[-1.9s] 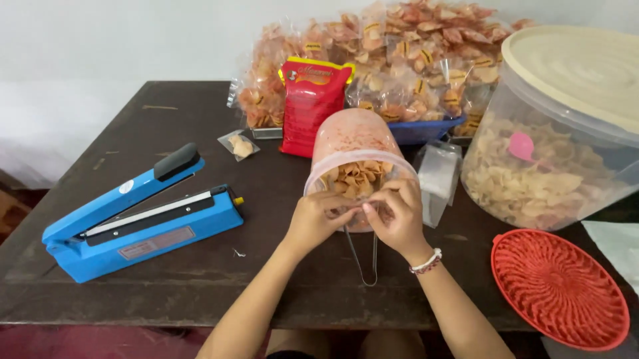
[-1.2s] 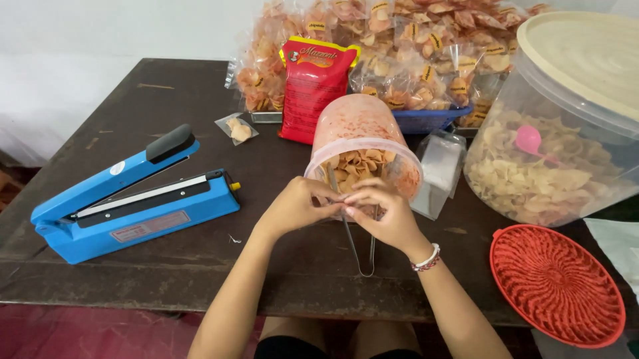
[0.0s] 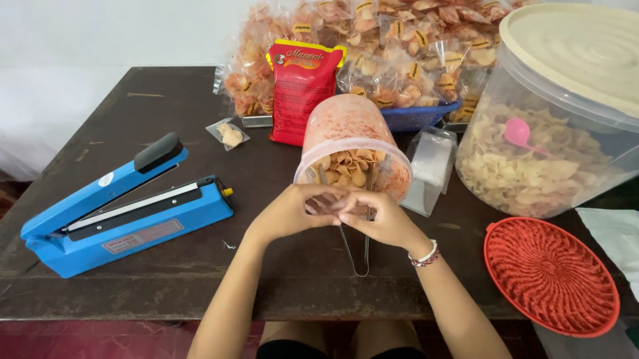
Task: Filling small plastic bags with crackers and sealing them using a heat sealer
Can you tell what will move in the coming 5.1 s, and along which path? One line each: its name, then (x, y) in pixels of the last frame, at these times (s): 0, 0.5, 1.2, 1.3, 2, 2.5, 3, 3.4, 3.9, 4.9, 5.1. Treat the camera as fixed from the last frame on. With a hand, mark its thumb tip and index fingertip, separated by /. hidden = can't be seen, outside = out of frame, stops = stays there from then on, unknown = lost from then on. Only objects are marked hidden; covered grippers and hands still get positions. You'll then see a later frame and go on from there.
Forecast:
small clear plastic bag: (334, 206) (334, 211) (334, 207) (333, 208) (313, 207) (292, 218) (297, 222) (304, 223) (305, 228) stops
metal tongs: (355, 237) (355, 237) (355, 237) (355, 237) (355, 237) (351, 217) (357, 210) (360, 210) (381, 216) (470, 226) (477, 228)
pale cracker: hidden hidden hidden hidden hidden hidden hidden hidden hidden (348, 184) (341, 197)
left hand: (339, 225)/(345, 193) (331, 237)/(341, 193) (330, 228)/(335, 198) (329, 228)/(335, 198) (306, 221)/(316, 199) (288, 232)/(303, 206) (294, 234)/(310, 210) (295, 238)/(311, 212) (297, 239)/(315, 214) (304, 237)/(321, 219) (305, 235)/(322, 216)
right hand: (337, 215)/(340, 212) (341, 229)/(342, 229) (341, 221)/(335, 218) (342, 220)/(337, 215) (350, 258)/(378, 232) (357, 227)/(384, 205) (358, 220)/(385, 201) (364, 203)/(385, 195) (389, 205)/(401, 206) (514, 228)/(521, 213) (515, 220)/(529, 274)

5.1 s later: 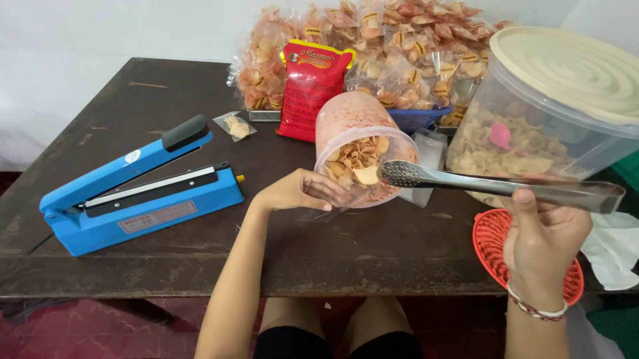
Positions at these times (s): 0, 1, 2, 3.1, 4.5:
metal tongs: (496, 185) (449, 180) (403, 168) (413, 165) (381, 202)
pale cracker: (366, 175) (316, 205) (314, 214) stops
left hand: (331, 210)/(345, 194) (322, 197)/(334, 178) (326, 209)/(342, 189) stops
right hand: (518, 188)/(528, 232) (453, 185)/(457, 177) (407, 170)/(419, 173) (406, 159)/(421, 169) (375, 207)/(389, 195)

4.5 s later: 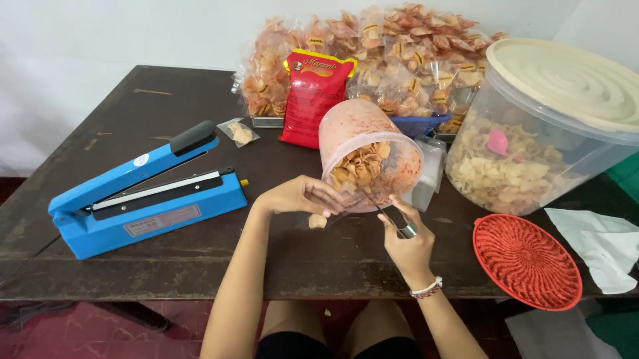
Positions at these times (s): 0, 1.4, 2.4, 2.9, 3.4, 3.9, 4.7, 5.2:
small clear plastic bag: (329, 210) (333, 210) (333, 204) (339, 205) (342, 204) (344, 205) (347, 205) (317, 175)
metal tongs: (384, 207) (486, 182) (475, 157) (464, 178) (471, 161) (483, 137) (488, 122) (411, 190)
pale cracker: (318, 221) (322, 220) (329, 215) (335, 217) (338, 214) (338, 213) (341, 215) (325, 196)
pale cracker: hidden (374, 169) (353, 179) (360, 177) (363, 179) (367, 192) (357, 203) (321, 181)
left hand: (329, 218)/(345, 198) (333, 215)/(349, 199) (339, 209)/(349, 192) (343, 208)/(354, 189) (344, 206)/(355, 187) (347, 202)/(357, 190) (353, 203)/(364, 184) (309, 162)/(314, 146)
right hand: (377, 212)/(391, 201) (479, 183)/(496, 171) (461, 171)/(489, 141) (450, 184)/(454, 164) (458, 169)/(453, 150) (480, 141)/(484, 136) (488, 123)/(487, 117) (403, 199)/(419, 187)

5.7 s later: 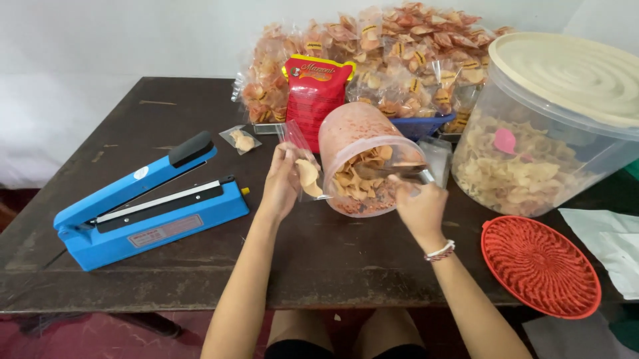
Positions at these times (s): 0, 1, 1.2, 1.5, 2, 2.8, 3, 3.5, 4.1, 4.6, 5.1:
small clear plastic bag: (304, 165) (314, 171) (307, 167) (305, 163) (310, 172) (319, 177) (328, 181) (333, 182) (339, 185) (322, 183) (313, 167)
metal tongs: (397, 173) (413, 171) (397, 171) (381, 166) (377, 167) (474, 156) (519, 143) (512, 113) (468, 112) (485, 131) (403, 201)
pale cracker: (313, 188) (318, 191) (312, 189) (310, 186) (313, 192) hidden hidden hidden hidden (322, 203) (321, 201)
pale cracker: (307, 173) (317, 178) (309, 173) (307, 169) (312, 177) (317, 185) (321, 189) (327, 190) (330, 191) hidden hidden
pale cracker: hidden hidden hidden hidden hidden (371, 158) (380, 148) (361, 150) (343, 181) (322, 174) (314, 167)
left hand: (289, 150)/(295, 146) (329, 175)/(330, 147) (323, 171)/(313, 144) (317, 164)/(311, 143) (324, 175)/(321, 151) (335, 192)/(337, 178) (342, 199)/(344, 184) (347, 200)/(351, 185) (350, 202)/(357, 188) (337, 188)/(343, 174) (310, 161)/(329, 144)
right hand: (389, 172)/(399, 177) (407, 174)/(419, 173) (388, 176)/(398, 179) (374, 166)/(377, 176) (383, 177)/(388, 180) (493, 150)/(496, 145) (546, 138)/(546, 130) (526, 104)/(544, 86) (466, 112)/(471, 112) (482, 130)/(486, 132) (398, 211)/(396, 192)

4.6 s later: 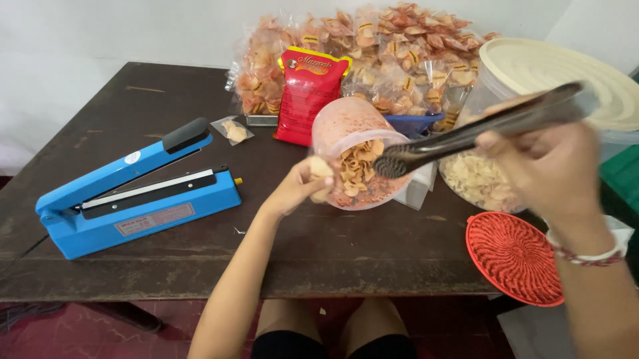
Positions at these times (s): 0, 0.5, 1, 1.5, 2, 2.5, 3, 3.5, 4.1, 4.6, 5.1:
small clear plastic bag: (319, 177) (310, 161) (306, 161) (311, 168) (324, 182) (337, 184) (340, 181) (341, 181) (343, 182) (349, 185) (351, 186)
metal tongs: (482, 130) (398, 197) (403, 193) (396, 178) (429, 167) (506, 140) (479, 138) (478, 137) (481, 131) (463, 130) (483, 121)
pale cracker: (319, 168) (311, 161) (304, 160) (311, 163) (325, 177) (335, 187) (337, 184) (337, 184) (339, 186) (343, 190) (345, 192)
pale cracker: hidden hidden hidden hidden hidden (386, 131) (355, 141) (348, 156) (353, 164) (361, 173) (360, 168)
left hand: (334, 182)/(340, 169) (307, 155)/(327, 139) (306, 152)/(319, 139) (329, 178)/(321, 140) (343, 196)/(345, 161) (351, 202)/(354, 177) (356, 198)/(353, 170) (357, 197)/(354, 164) (358, 197)/(357, 174) (357, 204)/(356, 164) (363, 207)/(365, 178)
right hand: (480, 129)/(483, 131) (393, 207)/(392, 188) (393, 201)/(397, 183) (391, 189)/(391, 179) (440, 166)/(443, 156) (543, 138)/(532, 142) (497, 135)/(496, 125) (496, 136)/(495, 123) (501, 122)/(503, 116) (486, 123)/(487, 123) (508, 110)/(516, 116)

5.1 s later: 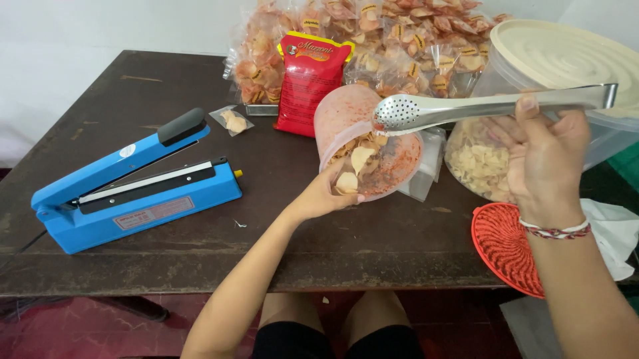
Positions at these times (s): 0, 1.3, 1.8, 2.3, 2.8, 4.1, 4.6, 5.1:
small clear plastic bag: (352, 176) (354, 177) (353, 173) (338, 181) (314, 168) (337, 184) (338, 186) (333, 191)
metal tongs: (493, 106) (487, 112) (480, 117) (506, 120) (372, 198) (365, 216) stops
pale cracker: (361, 158) (369, 143) (368, 157) (336, 175) (312, 161) hidden hidden hidden
left hand: (365, 197)/(367, 168) (366, 197)/(368, 175) (364, 194)/(361, 174) (356, 181)/(360, 162) (313, 159)/(329, 139) (340, 166)/(352, 164) (343, 168)/(357, 165) (348, 178)/(356, 173)
right hand: (520, 94)/(528, 100) (516, 98)/(519, 99) (503, 102)/(504, 104) (518, 109)/(520, 115) (379, 227)/(363, 225) (382, 166)/(377, 155) (383, 165)/(378, 155) (376, 167)/(371, 157)

